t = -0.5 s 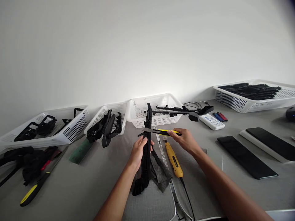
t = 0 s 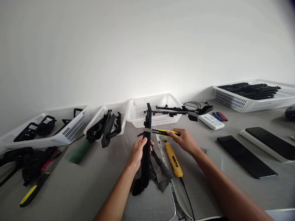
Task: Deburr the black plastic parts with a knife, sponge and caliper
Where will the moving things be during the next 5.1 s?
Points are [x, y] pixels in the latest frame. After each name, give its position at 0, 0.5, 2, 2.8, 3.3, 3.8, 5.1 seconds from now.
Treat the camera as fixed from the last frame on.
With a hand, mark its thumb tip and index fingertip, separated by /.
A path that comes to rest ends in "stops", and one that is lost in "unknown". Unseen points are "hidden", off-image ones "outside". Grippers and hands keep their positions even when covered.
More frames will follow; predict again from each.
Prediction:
long black plastic part: [147, 150] [147, 150] [146, 140] [145, 131] [147, 129] [145, 127] [140, 128]
left hand: [149, 137]/[151, 142] [149, 137]/[152, 143] [148, 140]/[149, 142] [150, 142]/[148, 139] [150, 137]/[149, 142] [151, 141]/[148, 139] [140, 133]/[147, 142]
right hand: [167, 130]/[174, 139] [167, 130]/[175, 139] [166, 131]/[171, 140] [169, 127]/[173, 135] [172, 126]/[177, 136] [172, 127]/[176, 136] [166, 137]/[173, 142]

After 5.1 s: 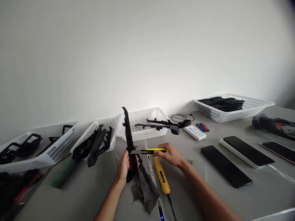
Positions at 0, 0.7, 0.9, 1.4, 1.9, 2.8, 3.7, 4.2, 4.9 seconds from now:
long black plastic part: [130, 143] [132, 142] [132, 142] [128, 141] [129, 137] [128, 138] [130, 139] [134, 140] [137, 141]
yellow and black utility knife: [152, 151] [153, 154] [152, 156] [153, 155] [152, 152] [150, 156] [147, 158] [153, 149] [153, 147]
left hand: [129, 148]/[136, 157] [130, 149]/[136, 156] [130, 149]/[136, 156] [126, 149]/[134, 156] [130, 150]/[135, 150] [120, 148]/[136, 151] [120, 149]/[138, 152] [130, 150]/[142, 154] [137, 154]/[144, 156]
right hand: [154, 151]/[161, 156] [156, 154]/[162, 157] [155, 155]/[161, 159] [155, 155]/[160, 159] [155, 154]/[160, 157] [154, 158]/[159, 161] [151, 159]/[157, 163] [155, 149]/[160, 155] [155, 148]/[159, 154]

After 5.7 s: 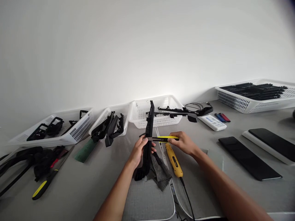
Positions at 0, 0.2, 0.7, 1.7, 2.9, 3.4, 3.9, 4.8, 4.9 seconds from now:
long black plastic part: [148, 141] [148, 141] [148, 142] [144, 159] [144, 165] [143, 168] [143, 168] [142, 171] [143, 171]
yellow and black utility knife: [165, 139] [165, 137] [164, 137] [167, 134] [167, 133] [168, 131] stops
left hand: [149, 138]/[150, 139] [148, 138]/[149, 138] [149, 142]/[149, 137] [147, 141]/[147, 134] [149, 140]/[150, 137] [147, 137]/[147, 142] [144, 135]/[149, 135] stops
right hand: [168, 138]/[172, 144] [167, 139]/[171, 143] [167, 137]/[171, 142] [170, 135]/[173, 140] [169, 134]/[172, 140] [170, 133]/[173, 139] stops

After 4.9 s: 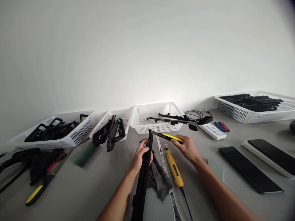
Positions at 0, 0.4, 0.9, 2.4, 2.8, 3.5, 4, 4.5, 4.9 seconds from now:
long black plastic part: [143, 179] [143, 178] [143, 177] [145, 169] [145, 167] [148, 158] [150, 148] [150, 145] [149, 143]
left hand: [148, 146]/[150, 140] [150, 149]/[150, 140] [151, 151]/[150, 141] [148, 147]/[149, 148] [148, 144]/[150, 146] [151, 146]/[152, 149] [152, 151]/[153, 141] [151, 146]/[152, 149] [152, 147]/[152, 148]

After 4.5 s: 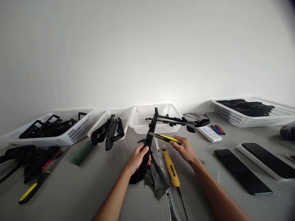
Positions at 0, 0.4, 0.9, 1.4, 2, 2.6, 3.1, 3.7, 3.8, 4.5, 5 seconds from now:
long black plastic part: [148, 145] [148, 143] [147, 143] [150, 138] [152, 132] [151, 131] [149, 127] [147, 126] stops
left hand: [149, 146]/[150, 149] [151, 147]/[150, 148] [151, 148]/[151, 147] [152, 154]/[151, 150] [150, 150]/[150, 152] [151, 153]/[151, 149] [149, 147]/[146, 139] [147, 145]/[144, 135] [146, 144]/[144, 135] [147, 145]/[144, 136] [144, 142]/[142, 140]
right hand: [169, 140]/[169, 143] [167, 143]/[167, 145] [168, 144]/[167, 147] [172, 137]/[172, 141] [170, 139]/[169, 141] [169, 142]/[169, 145] [167, 145]/[168, 148] [167, 143]/[167, 145] [167, 144]/[167, 147] [167, 144]/[167, 147] [168, 142]/[169, 145]

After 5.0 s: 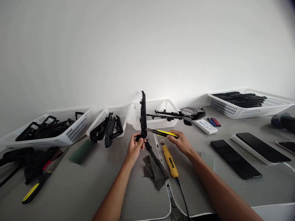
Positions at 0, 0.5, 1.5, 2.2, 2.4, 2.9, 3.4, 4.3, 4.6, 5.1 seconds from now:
long black plastic part: [144, 120] [145, 121] [147, 121] [147, 122] [146, 122] [146, 122] [145, 122] [147, 123] [147, 123] [144, 135]
yellow and black utility knife: [164, 134] [162, 137] [159, 141] [163, 137] [164, 138] [164, 137] [166, 134] [164, 133] [163, 135] [159, 141]
left hand: [143, 138]/[141, 136] [145, 139]/[142, 136] [149, 143]/[145, 138] [149, 143]/[145, 138] [147, 142]/[144, 138] [147, 142]/[144, 139] [147, 142]/[143, 139] [146, 140]/[144, 139] [148, 142]/[146, 135] [148, 143]/[145, 142]
right hand: [166, 136]/[167, 139] [166, 138]/[167, 142] [163, 142]/[163, 144] [167, 140]/[170, 143] [168, 140]/[169, 143] [168, 140]/[168, 141] [170, 137]/[170, 139] [167, 137]/[168, 140] [166, 137]/[166, 138] [164, 144]/[161, 142]

